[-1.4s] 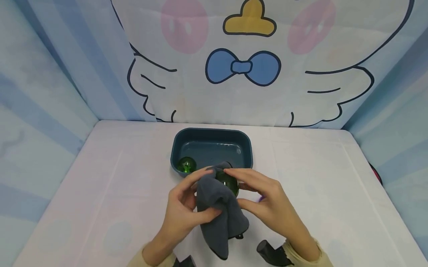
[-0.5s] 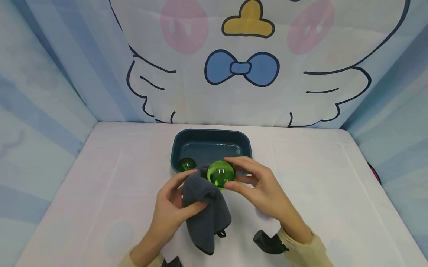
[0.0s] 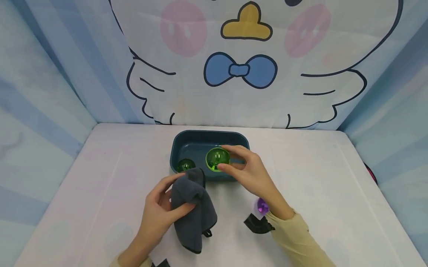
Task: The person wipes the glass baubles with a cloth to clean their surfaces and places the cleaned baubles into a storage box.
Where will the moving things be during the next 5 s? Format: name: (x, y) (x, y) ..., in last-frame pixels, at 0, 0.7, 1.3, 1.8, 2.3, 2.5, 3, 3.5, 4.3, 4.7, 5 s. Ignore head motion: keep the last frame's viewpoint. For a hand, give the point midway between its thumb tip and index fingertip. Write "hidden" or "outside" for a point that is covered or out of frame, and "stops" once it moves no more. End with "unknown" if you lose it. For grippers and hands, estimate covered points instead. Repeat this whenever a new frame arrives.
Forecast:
dark gray cloth: (193, 210) (190, 216) (192, 218) (193, 218) (192, 217) (190, 216) (190, 218) (190, 220) (190, 219) (193, 218) (198, 215)
green glass ball: (217, 159) (211, 159) (211, 161) (199, 153) stops
purple glass ball: (263, 206) (263, 206) (263, 206) (263, 206) (263, 206) (263, 206) (263, 206) (263, 206) (265, 202) (258, 198) (249, 193)
left hand: (191, 187) (190, 194) (193, 195) (193, 195) (191, 194) (191, 193) (189, 195) (189, 196) (191, 196) (193, 195) (197, 192)
right hand: (220, 157) (211, 156) (208, 159) (209, 158) (224, 162) (232, 164) (251, 180) (258, 202) (257, 200) (249, 198) (241, 193)

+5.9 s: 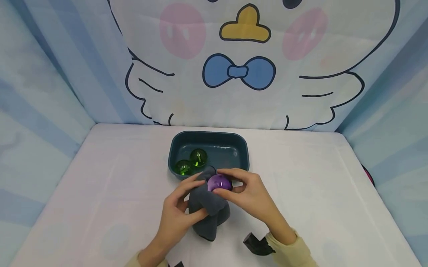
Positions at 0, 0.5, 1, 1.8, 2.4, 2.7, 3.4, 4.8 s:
dark gray cloth: (208, 205) (211, 202) (211, 202) (212, 204) (215, 206) (216, 210) (213, 208) (212, 208)
left hand: (209, 194) (213, 191) (212, 191) (212, 194) (212, 194) (217, 196) (213, 193) (211, 192)
right hand: (217, 181) (216, 180) (220, 182) (227, 189) (227, 191) (229, 187) (224, 191) (223, 187)

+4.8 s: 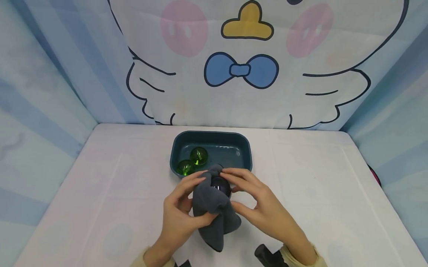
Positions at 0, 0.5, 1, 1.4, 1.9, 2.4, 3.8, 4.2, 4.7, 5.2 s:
dark gray cloth: (214, 209) (216, 210) (217, 212) (216, 212) (217, 211) (215, 211) (218, 216) stops
right hand: (225, 188) (225, 195) (226, 189) (226, 196) (226, 189) (225, 188) (225, 197) (229, 189) (230, 197) (229, 191)

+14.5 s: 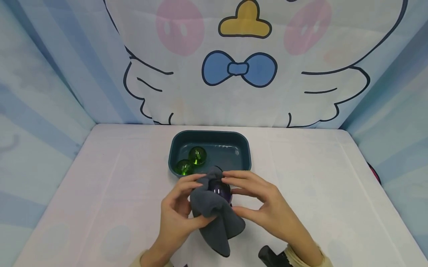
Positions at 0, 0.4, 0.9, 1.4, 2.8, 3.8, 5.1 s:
right hand: (227, 194) (226, 195) (225, 193) (225, 190) (227, 192) (224, 187) (221, 182)

